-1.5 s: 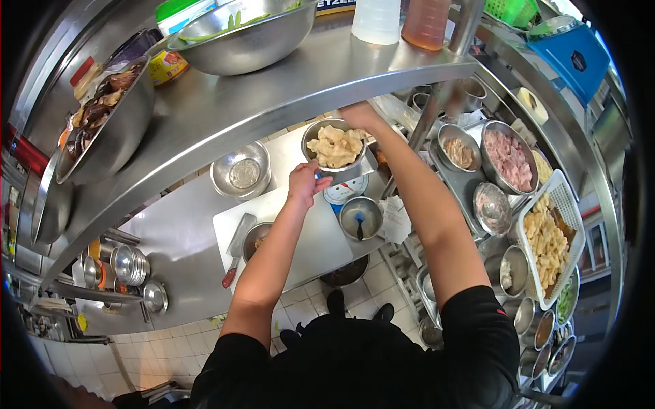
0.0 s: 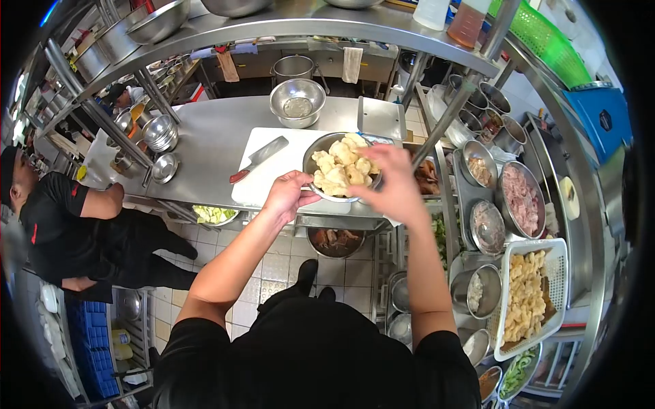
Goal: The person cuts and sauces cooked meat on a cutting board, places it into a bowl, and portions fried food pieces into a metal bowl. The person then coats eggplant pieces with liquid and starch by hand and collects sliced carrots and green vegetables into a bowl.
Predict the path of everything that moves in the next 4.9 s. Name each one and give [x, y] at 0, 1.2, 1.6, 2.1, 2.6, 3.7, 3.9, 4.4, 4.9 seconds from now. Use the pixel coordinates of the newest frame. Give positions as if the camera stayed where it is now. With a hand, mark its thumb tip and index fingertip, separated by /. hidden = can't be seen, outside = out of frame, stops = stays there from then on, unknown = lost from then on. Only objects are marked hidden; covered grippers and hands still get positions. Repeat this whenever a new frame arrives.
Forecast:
metal bowl of fried pieces: [342, 167] [377, 109] [377, 110] [363, 107] [199, 179] [97, 198] [93, 192] [94, 187] [165, 164]
fried food piece: hidden hidden hidden hidden hidden [94, 184] [87, 176] [104, 182] [221, 314]
left hand: [311, 176]/[313, 177] [360, 114]/[359, 117] [359, 113]/[358, 118] [341, 114]/[344, 117] [183, 195]/[186, 195] [93, 209]/[92, 211] [89, 203]/[87, 206] [89, 193]/[89, 196] [150, 163]/[152, 163]
right hand: [362, 181]/[368, 155] [544, 313]/[545, 309] [541, 318]/[543, 313] [552, 304]/[559, 298] [473, 242]/[482, 216] [95, 186]/[94, 178] [87, 175]/[87, 171] [104, 181]/[106, 176] [225, 306]/[221, 310]

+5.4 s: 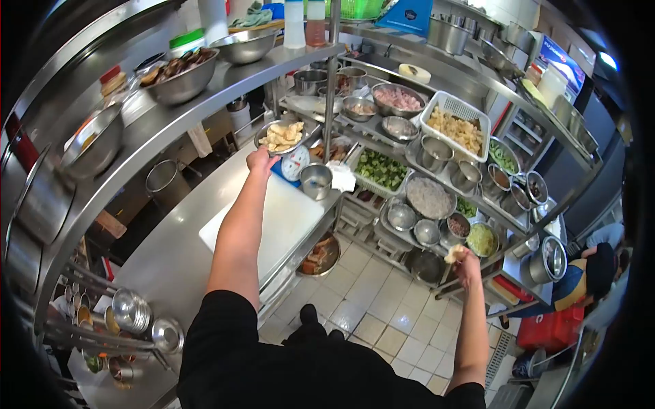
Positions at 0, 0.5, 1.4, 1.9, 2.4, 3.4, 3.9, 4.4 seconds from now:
metal bowl of fried pieces: [280, 137] [283, 132] [284, 131] [284, 131] [283, 131] outside outside hidden
fried food piece: [453, 254] [485, 160] [464, 129] hidden hidden hidden hidden hidden
left hand: [265, 146]/[266, 150] [270, 137]/[270, 141] [262, 137]/[268, 148] [255, 135]/[266, 148] [269, 143]/[269, 146] outside outside [188, 402]/[190, 402]
right hand: [457, 252]/[456, 249] [489, 158]/[489, 159] [463, 131]/[464, 128] [459, 129]/[463, 124] [444, 108]/[442, 104] [203, 259]/[204, 260] [295, 352]/[302, 353] outside

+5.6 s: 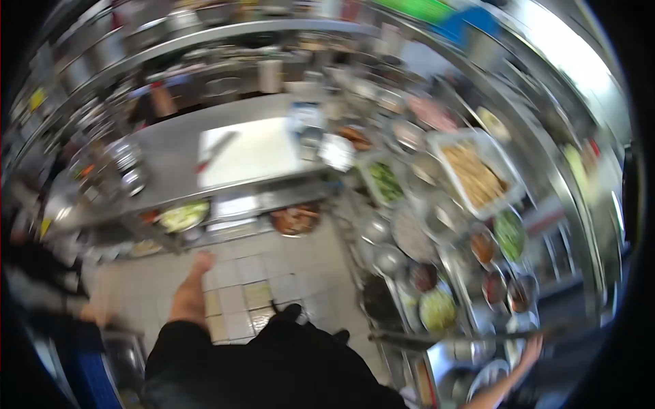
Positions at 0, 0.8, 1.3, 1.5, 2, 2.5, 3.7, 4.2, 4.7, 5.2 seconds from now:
small steel mixing bowl: hidden [119, 150] [119, 150] [118, 146] hidden hidden [503, 365] [511, 252] [535, 245] [523, 238]
left hand: [214, 256]/[213, 255] [273, 311]/[271, 317] [153, 199]/[150, 199] [131, 163]/[124, 159] [166, 126]/[165, 126] [191, 134]/[191, 131] [474, 334]/[467, 342] [487, 241]/[485, 244] [519, 248]/[517, 245] [509, 237]/[501, 244]
right hand: [525, 325]/[528, 320] [514, 249]/[510, 245] [350, 222]/[347, 221] [350, 242]/[350, 243] [367, 344]/[367, 348] [360, 397]/[358, 401] [481, 397]/[484, 395] [563, 342]/[564, 336] [507, 283]/[526, 274] [512, 285]/[526, 274]

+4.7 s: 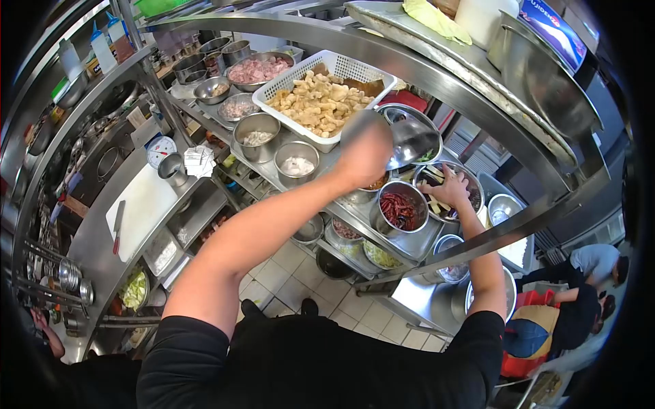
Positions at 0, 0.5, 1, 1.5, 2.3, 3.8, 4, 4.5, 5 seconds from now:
small steel mixing bowl: [402, 139] [390, 136] [414, 151] [411, 155] [280, 182] [143, 132] stops
handful of eggplant pieces: [442, 190] [435, 178] [475, 147] [410, 164] [273, 187] [136, 132] [135, 132] [134, 134] hidden
handful of eggplant pieces: hidden hidden hidden hidden [436, 183] [183, 162] [143, 124] [133, 122] [118, 126]
left hand: [389, 153]/[384, 151] [375, 145]/[368, 159] [400, 155]/[399, 164] [397, 158]/[399, 160] [235, 182]/[242, 183] [128, 140]/[133, 143] stops
right hand: [422, 191]/[446, 166] [434, 188]/[447, 165] [468, 158]/[475, 145] [421, 154]/[431, 124] [438, 198]/[447, 177] [176, 170]/[179, 163] [142, 131]/[145, 126] [124, 121]/[134, 119] [115, 113]/[123, 111]

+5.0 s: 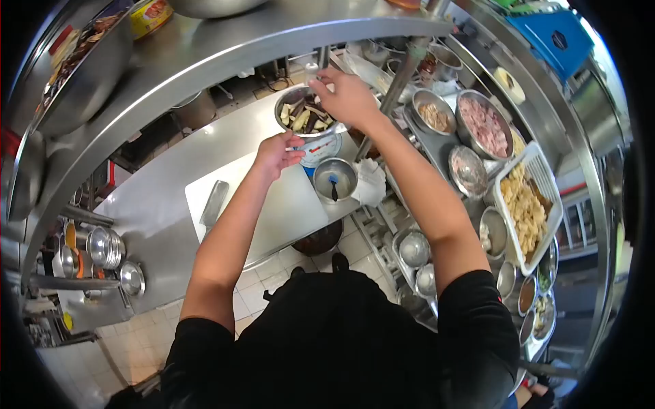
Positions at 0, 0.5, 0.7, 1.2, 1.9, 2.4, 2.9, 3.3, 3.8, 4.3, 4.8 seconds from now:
few eggplant pieces: hidden hidden hidden hidden [545, 312] [548, 307] [560, 301] [352, 123] [309, 90] [326, 77] [367, 89]
left hand: [288, 131]/[298, 139] [268, 122]/[281, 132] [257, 119]/[269, 126] [264, 190]/[274, 200] [354, 232]/[351, 245] [312, 212]/[314, 224] [261, 175]/[263, 172] [267, 120]/[271, 126] [275, 110]/[279, 117] [255, 105]/[265, 115] [274, 115]/[276, 121]
right hand: [316, 84]/[325, 85] [412, 296]/[409, 301] [459, 342]/[450, 347] [545, 320]/[552, 321] [546, 307]/[550, 309] [553, 308]/[551, 311] [558, 297]/[554, 299] [361, 112]/[365, 107] [311, 89]/[312, 84] [322, 83]/[329, 77] [366, 93]/[376, 85]

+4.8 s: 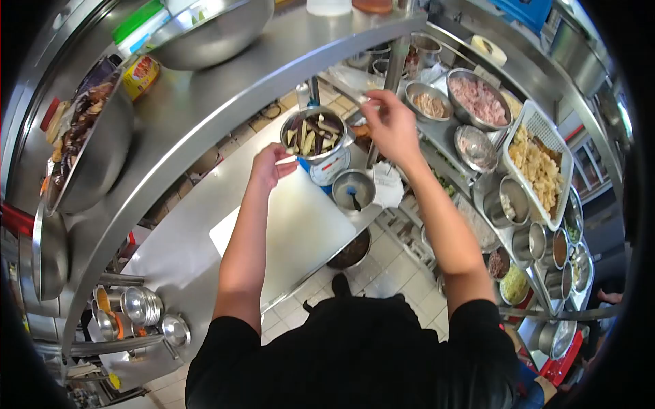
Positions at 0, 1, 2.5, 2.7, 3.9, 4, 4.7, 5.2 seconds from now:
small steel mixing bowl: [313, 134] [279, 304] [297, 334] [312, 334] [332, 347] [323, 341] [299, 318] [301, 317]
clear squeeze bottle with blue cap: [329, 6] [398, 156] [340, 294] [366, 273] hidden hidden hidden hidden
left hand: [281, 144]/[285, 150] [282, 299]/[282, 301] [294, 324]/[291, 329] [304, 326]/[301, 327] [334, 357]/[334, 361] [327, 350]/[328, 354] [309, 321]/[311, 326] [308, 319]/[309, 325]
right hand: [366, 104]/[373, 93] [409, 173]/[388, 130] [339, 325]/[329, 307] [371, 303]/[359, 282] [331, 317]/[333, 311] [308, 305]/[310, 301] [280, 292]/[287, 282] [286, 293]/[290, 287]

